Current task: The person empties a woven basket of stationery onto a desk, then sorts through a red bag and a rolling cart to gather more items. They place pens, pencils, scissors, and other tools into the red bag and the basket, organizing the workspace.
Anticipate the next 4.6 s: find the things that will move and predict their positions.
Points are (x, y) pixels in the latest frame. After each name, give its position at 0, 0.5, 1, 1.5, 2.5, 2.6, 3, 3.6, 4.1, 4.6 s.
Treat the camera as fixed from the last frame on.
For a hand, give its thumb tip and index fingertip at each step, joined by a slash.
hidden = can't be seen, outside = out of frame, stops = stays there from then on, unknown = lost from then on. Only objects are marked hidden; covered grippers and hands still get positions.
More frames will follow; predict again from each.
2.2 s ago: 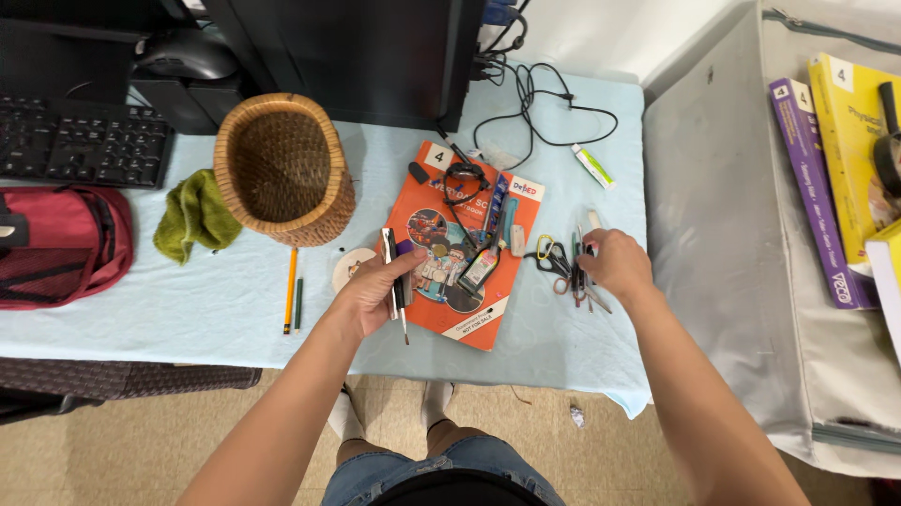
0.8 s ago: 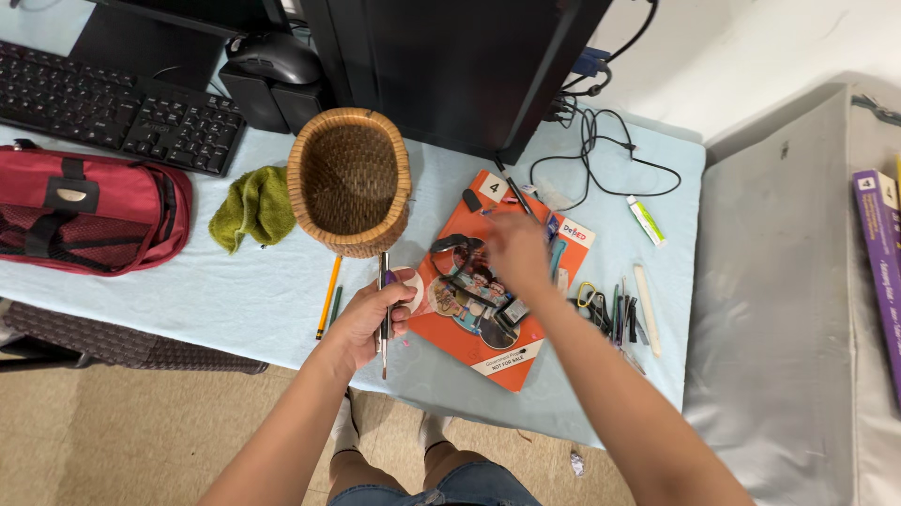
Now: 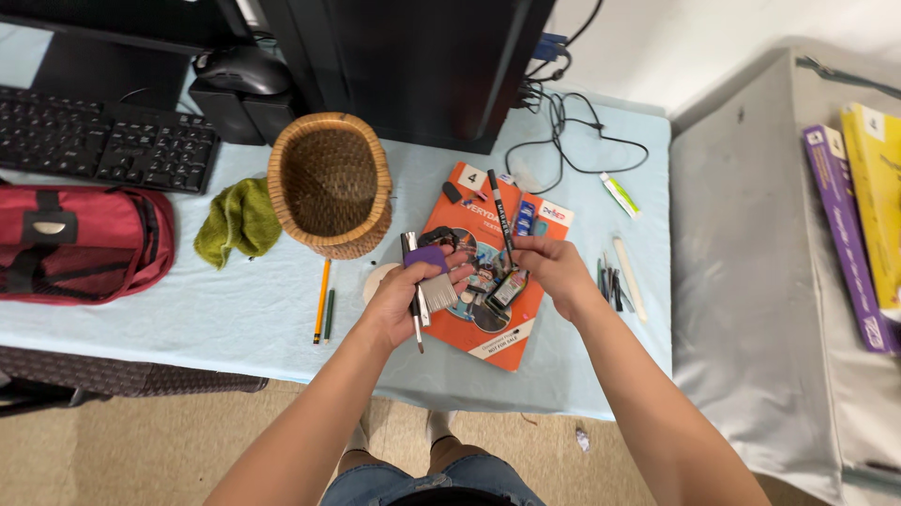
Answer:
purple fine-tooth comb: (431, 273) (422, 285) (378, 316) (290, 340) (254, 337) (255, 338) (258, 338) (263, 348) (257, 350) (243, 359)
thin black makeup brush: (415, 312) (404, 326) (372, 350) (315, 362) (307, 348) (309, 349) (310, 351) (314, 361) (312, 360) (302, 363)
slim silver pen-like tool: (415, 275) (404, 288) (366, 321) (283, 344) (246, 340) (247, 340) (251, 344) (261, 351) (253, 354) (238, 363)
black marker pen: (501, 216) (551, 234) (448, 289) (333, 303) (311, 307) stops
thin pen with blue cap: (513, 226) (513, 226) (513, 226) (513, 226) (352, 297) (348, 311) (319, 305) stops
dark grey pen: (525, 249) (525, 249) (525, 249) (525, 249) hidden hidden hidden (524, 270) (355, 316) (292, 317)
left hand: (435, 270)/(449, 251) (430, 273)/(437, 262) (387, 305)/(394, 297) (297, 323)/(307, 314) (262, 326)/(278, 316) (262, 327)/(278, 317) (268, 328)/(281, 319) (271, 342)/(288, 322) (262, 343)/(276, 324) (247, 351)/(263, 338)
right hand: (519, 256)/(512, 245) (547, 272)/(554, 252) (453, 312)/(453, 302) (349, 328)/(364, 310) (370, 328)/(377, 322) (356, 327)/(362, 322) (345, 319)/(345, 311) (524, 269)/(541, 264) (383, 344)/(383, 326) (349, 323)/(350, 300)

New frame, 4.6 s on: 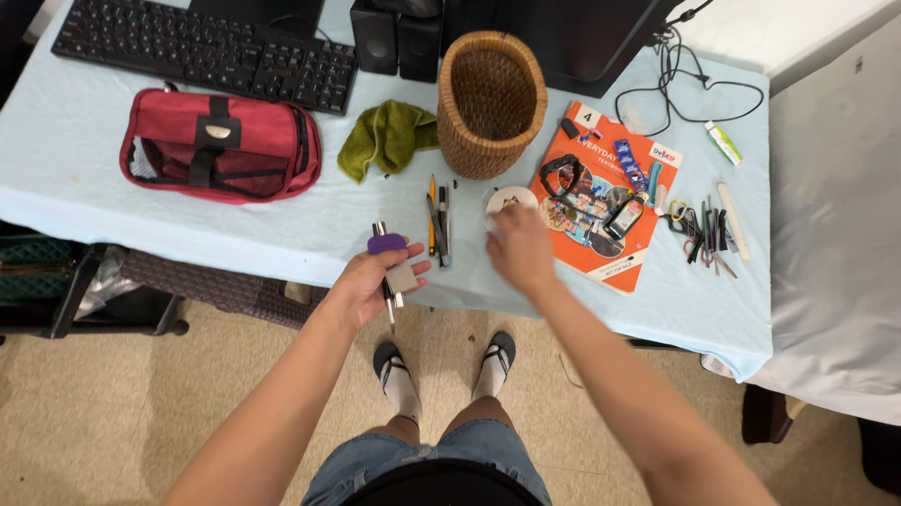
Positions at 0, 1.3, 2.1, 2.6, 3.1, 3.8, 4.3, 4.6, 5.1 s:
purple fine-tooth comb: (394, 261) (428, 219) (556, 211) (483, 305) (354, 440) (378, 428) (416, 408) (412, 411) (402, 420)
thin black makeup brush: (387, 298) hidden hidden (444, 396) (444, 396) (444, 396) (457, 377) (462, 374) (409, 406)
slim silver pen-like tool: (390, 264) (473, 191) (764, 162) (623, 331) outside (385, 464) (420, 421) (413, 424) (380, 455)
round white cat-print compact: (511, 207) (567, 210) (689, 222) stops
left hand: (403, 252)/(409, 246) (432, 225)/(425, 215) (540, 191)/(545, 198) (485, 286)/(488, 273) (363, 410)/(369, 389) (381, 410)/(380, 396) (422, 404)/(420, 386) (417, 406)/(416, 393) (409, 411)/(409, 401)
right hand: (489, 238)/(491, 216) (592, 229)/(584, 208) (643, 214)/(643, 194) (559, 299)/(550, 286) (482, 386)/(480, 360) (475, 381)/(473, 370) (476, 371)/(470, 360) (477, 378)/(481, 366) (434, 407)/(430, 391)

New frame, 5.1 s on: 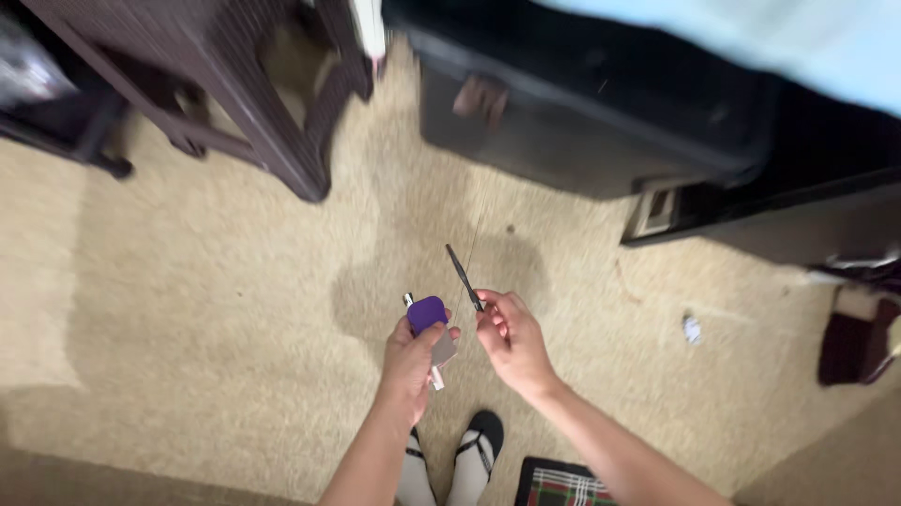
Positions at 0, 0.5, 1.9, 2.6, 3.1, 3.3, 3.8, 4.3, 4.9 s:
purple fine-tooth comb: (432, 329) (446, 133) hidden outside stops
thin black makeup brush: (466, 281) (437, 157) outside outside stops
slim silver pen-like tool: (424, 342) hidden outside outside stops
left hand: (441, 321)/(439, 308) (460, 148)/(476, 153) outside unknown
right hand: (482, 319)/(477, 295) (489, 177)/(483, 147) outside unknown

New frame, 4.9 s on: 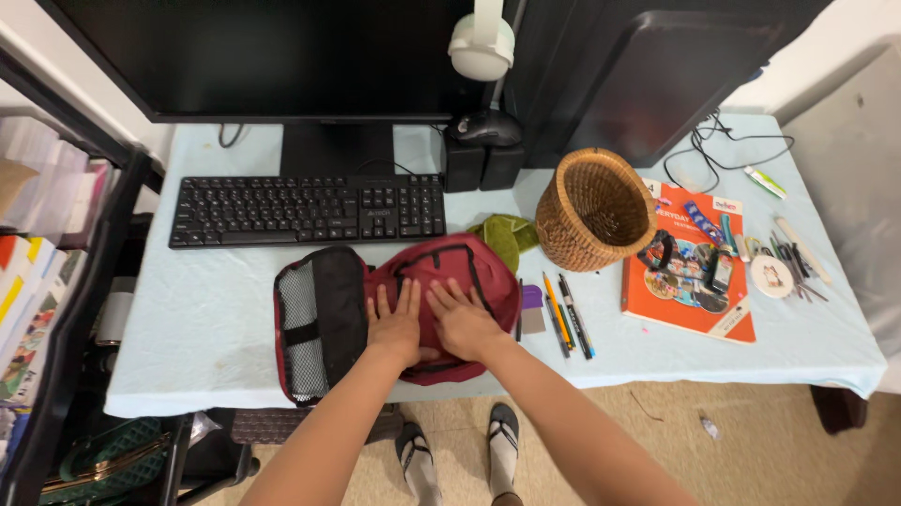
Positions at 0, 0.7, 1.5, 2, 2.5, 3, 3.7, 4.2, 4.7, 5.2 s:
small dark bottle with label: (719, 271) (719, 271) (719, 271) (719, 271) (719, 271) (719, 271) (730, 214) (741, 221) stops
left hand: (432, 355)/(414, 284) (512, 294)/(488, 276) (721, 238)/(720, 225) (719, 279)/(717, 271) (676, 324)/(670, 312) (669, 303)/(671, 292) (651, 264)/(657, 260) (664, 255)/(669, 250) (675, 255)/(676, 245) (649, 271)/(651, 261)
right hand: (434, 326)/(426, 287) (603, 271)/(594, 261) (687, 193)/(689, 189) (773, 246)/(773, 239) (826, 383)/(845, 355) (732, 281)/(741, 262) (728, 236)/(722, 218) (695, 245)/(692, 240) (731, 213)/(722, 212) (652, 199)/(644, 188)

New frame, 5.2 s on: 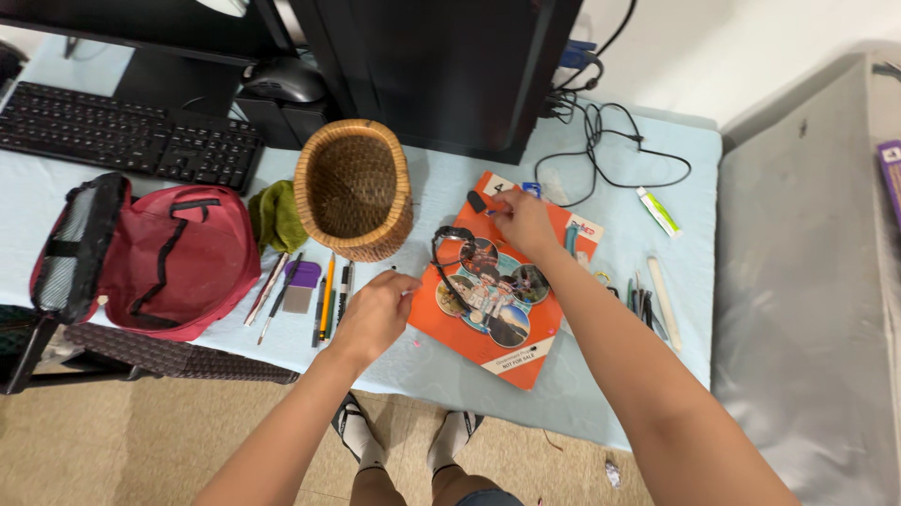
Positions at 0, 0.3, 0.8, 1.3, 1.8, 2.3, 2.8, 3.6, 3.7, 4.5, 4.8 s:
left hand: (406, 298)/(416, 286) (400, 302)/(410, 289) (450, 296)/(459, 284) (442, 296)/(447, 284) (422, 302)/(429, 290) (360, 276)/(366, 258) (248, 288)/(242, 272) (168, 285)/(143, 261) (124, 278)/(97, 253) outside outside
right hand: (498, 217)/(497, 202) (505, 223)/(504, 218) (555, 260)/(550, 250) (607, 244)/(601, 245) (567, 247)/(571, 241) (520, 264)/(513, 259) (384, 194)/(378, 184) (245, 208)/(244, 188) (213, 208)/(213, 191) outside outside

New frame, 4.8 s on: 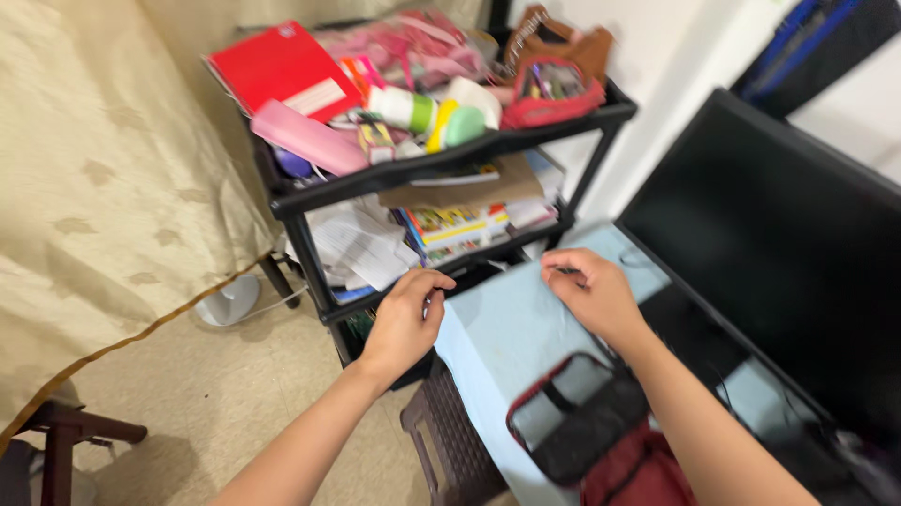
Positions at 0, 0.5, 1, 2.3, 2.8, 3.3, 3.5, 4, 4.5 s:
red spiral notebook: (284, 74) (284, 74) (284, 74) (342, 80) (364, 78) (376, 84) stops
pink plastic pencil case: (308, 138) (308, 138) (342, 131) (339, 140) stops
coral zippered cosmetics pouch: (552, 93) (552, 93) (552, 93) (552, 93) (552, 93) (564, 109) (567, 116) (582, 65) (633, 303)
left hand: (438, 296)/(448, 285) (348, 173)/(340, 145) (328, 134)/(303, 105) (320, 82)/(304, 65) (374, 124)/(364, 79) (528, 116)/(528, 99) (550, 114)/(533, 108) (547, 30)/(537, 35) (582, 299)/(569, 294)
right hand: (547, 276)/(545, 264) (485, 204)/(483, 191) (392, 166)/(402, 130) (419, 130)/(423, 118) (446, 153)/(487, 125) (589, 124)/(591, 143) (578, 129)/(581, 148) (620, 72)/(617, 80) (685, 306)/(692, 309)

